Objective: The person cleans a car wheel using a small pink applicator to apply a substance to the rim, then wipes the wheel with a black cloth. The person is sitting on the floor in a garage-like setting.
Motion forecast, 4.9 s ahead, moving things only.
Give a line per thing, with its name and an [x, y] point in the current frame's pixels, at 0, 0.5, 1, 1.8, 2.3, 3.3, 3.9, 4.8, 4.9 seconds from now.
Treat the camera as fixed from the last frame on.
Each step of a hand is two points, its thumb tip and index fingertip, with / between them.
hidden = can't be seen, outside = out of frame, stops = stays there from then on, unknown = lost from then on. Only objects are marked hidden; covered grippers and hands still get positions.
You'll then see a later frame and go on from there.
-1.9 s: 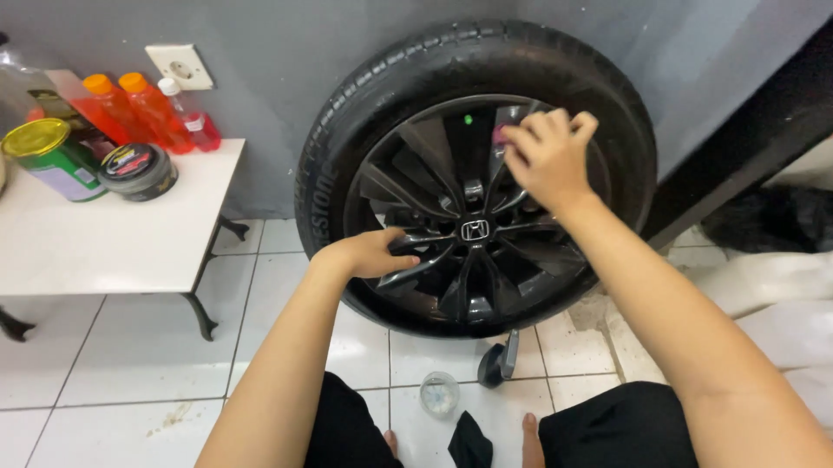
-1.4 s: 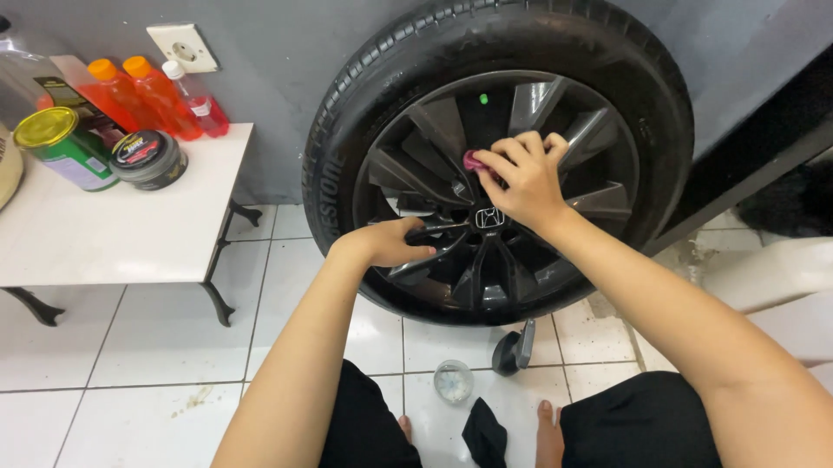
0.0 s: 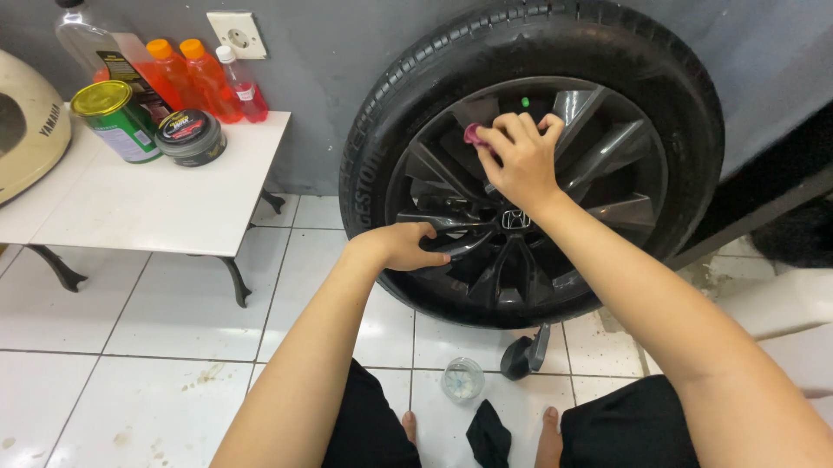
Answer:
small pink applicator: [474, 134] [495, 177] [467, 137] [469, 135] [479, 127] [510, 183] [518, 186] [552, 213] [557, 200]
right hand: [481, 142]/[481, 136] [500, 179]/[502, 179] [475, 141]/[477, 140] [477, 139]/[479, 135] [486, 134]/[489, 131] [516, 185]/[521, 186] [528, 195]/[527, 193] [560, 214]/[561, 213] [566, 203]/[566, 200]

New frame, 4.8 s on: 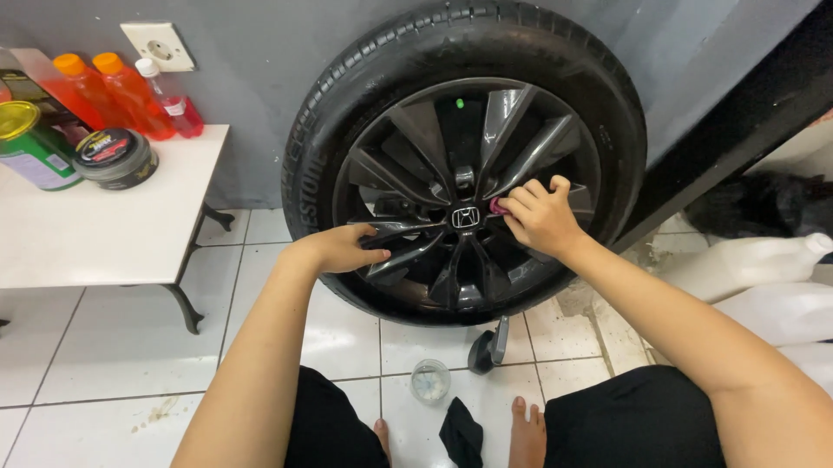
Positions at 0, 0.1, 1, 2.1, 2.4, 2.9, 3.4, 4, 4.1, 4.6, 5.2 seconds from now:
small pink applicator: [497, 205] [500, 193] [497, 210] [471, 259] [465, 241] [455, 232] [454, 221] [455, 218] [451, 215] [432, 222] [373, 229]
left hand: [385, 252]/[368, 233] [389, 253]/[369, 234] [386, 253]/[368, 235] [387, 253]/[371, 234] [387, 253]/[371, 234] [392, 257]/[373, 235] [391, 257]/[373, 236] [389, 254]/[372, 235] [388, 253]/[373, 234] [370, 254]/[359, 240] [369, 270]/[366, 262]
right hand: [504, 206]/[505, 205] [509, 195]/[508, 191] [503, 211]/[504, 210] [476, 255]/[478, 255] [470, 239]/[473, 241] [462, 224]/[462, 228] [459, 217]/[462, 220] [464, 216]/[464, 217] [459, 211]/[457, 213] [441, 219]/[438, 219] [384, 224]/[381, 226]

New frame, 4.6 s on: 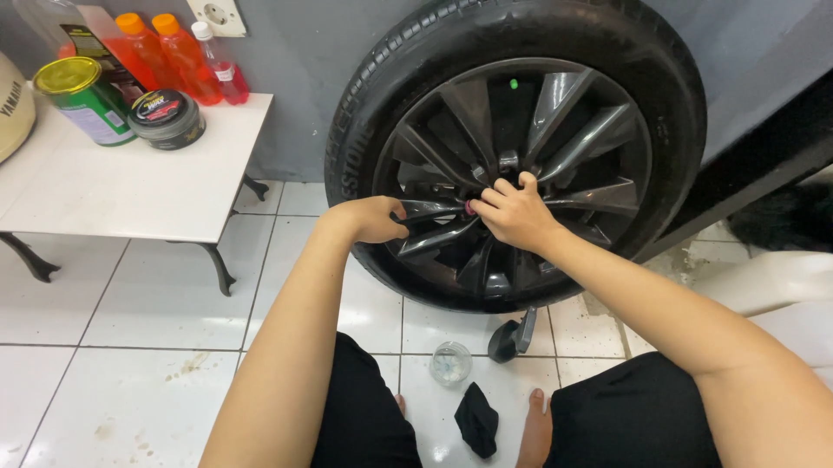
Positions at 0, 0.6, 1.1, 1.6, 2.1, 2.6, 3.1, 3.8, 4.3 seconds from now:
small pink applicator: [470, 207] [410, 209] [439, 169] [410, 130] [425, 132] [455, 173] [457, 178] [487, 147] [492, 133]
left hand: [409, 232]/[398, 218] [405, 248]/[401, 240] [413, 247]/[415, 233] [458, 259]/[460, 240] [447, 250]/[446, 228] [430, 241]/[424, 221] stops
right hand: [479, 205]/[477, 205] [421, 204]/[418, 207] [451, 165]/[445, 167] [417, 134]/[415, 126] [434, 141]/[430, 132] [459, 185]/[450, 174] [452, 189]/[446, 179] [483, 157]/[478, 148] [490, 140]/[490, 123]

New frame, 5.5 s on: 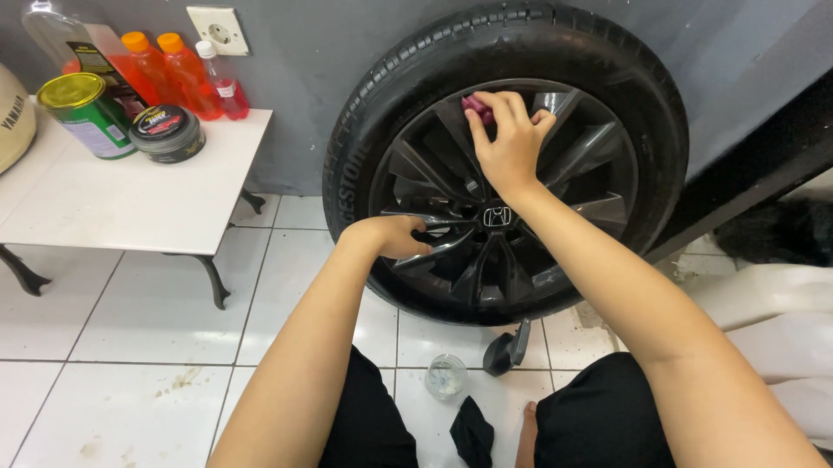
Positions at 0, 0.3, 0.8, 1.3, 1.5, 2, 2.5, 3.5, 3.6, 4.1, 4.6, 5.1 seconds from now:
small pink applicator: [475, 107] [473, 130] [527, 128] [533, 144] [525, 144] [545, 118] [533, 114] [526, 146] [519, 153] [506, 116] [457, 125] [487, 149]
left hand: [426, 252]/[418, 231] [425, 249]/[418, 229] [418, 250]/[411, 227] [418, 250]/[411, 229] [420, 251]/[412, 230] [417, 249]/[410, 227] [420, 247]/[413, 220] [409, 250]/[406, 226] [409, 250]/[405, 224] [414, 248]/[408, 223] [418, 245]/[412, 218] [421, 245]/[412, 220]
right hand: [467, 110]/[473, 96] [468, 137]/[472, 124] [528, 130]/[532, 123] [527, 143]/[534, 137] [522, 143]/[527, 139] [542, 119]/[546, 112] [534, 118]/[534, 105] [525, 148]/[528, 142] [519, 152]/[521, 149] [498, 121]/[506, 104] [454, 129]/[459, 118] [484, 153]/[491, 152]

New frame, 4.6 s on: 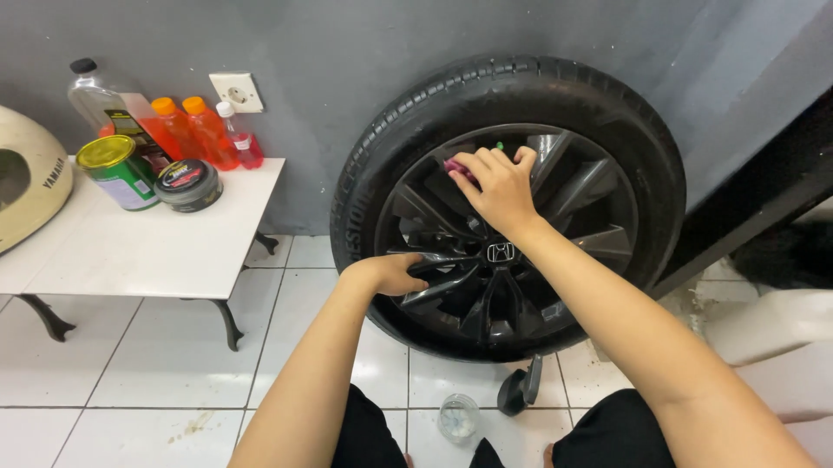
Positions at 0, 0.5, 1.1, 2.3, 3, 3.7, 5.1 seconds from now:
small pink applicator: [456, 168] [486, 188] [466, 162] [465, 162] [474, 179] [473, 152] [444, 158]
right hand: [452, 171]/[456, 161] [484, 192]/[490, 191] [464, 169]/[470, 165] [464, 167]/[469, 164] [472, 183]/[475, 182] [469, 156]/[475, 153] [446, 162]/[451, 159]

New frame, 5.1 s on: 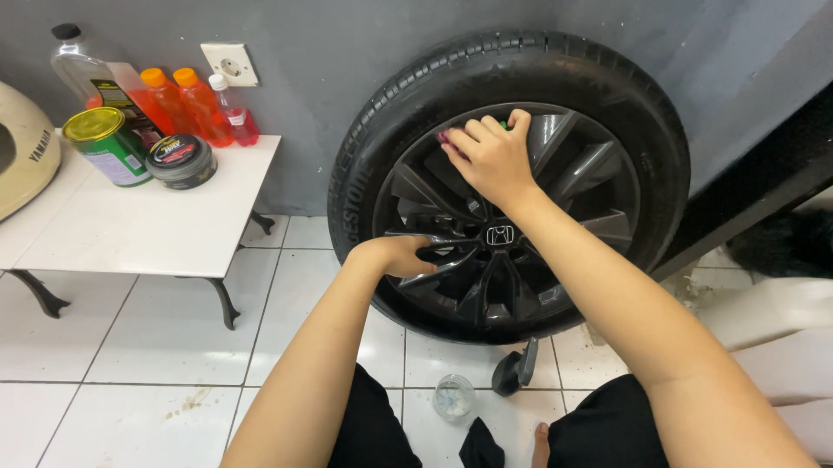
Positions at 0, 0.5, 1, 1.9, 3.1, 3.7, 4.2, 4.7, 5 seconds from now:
small pink applicator: [445, 137] [432, 136] [498, 202] [512, 202] [524, 162] [535, 124] [527, 147] [604, 153] [546, 195]
left hand: [434, 270]/[425, 243] [432, 268]/[423, 243] [425, 265]/[417, 240] [425, 265]/[414, 240] [422, 267]/[411, 243] [427, 270]/[415, 245] [419, 270]/[409, 244] stops
right hand: [447, 141]/[452, 138] [436, 139]/[438, 134] [499, 204]/[505, 206] [512, 201]/[516, 197] [524, 166]/[526, 162] [534, 134]/[537, 125] [528, 152]/[533, 147] [600, 159]/[603, 154] [547, 194]/[552, 190]

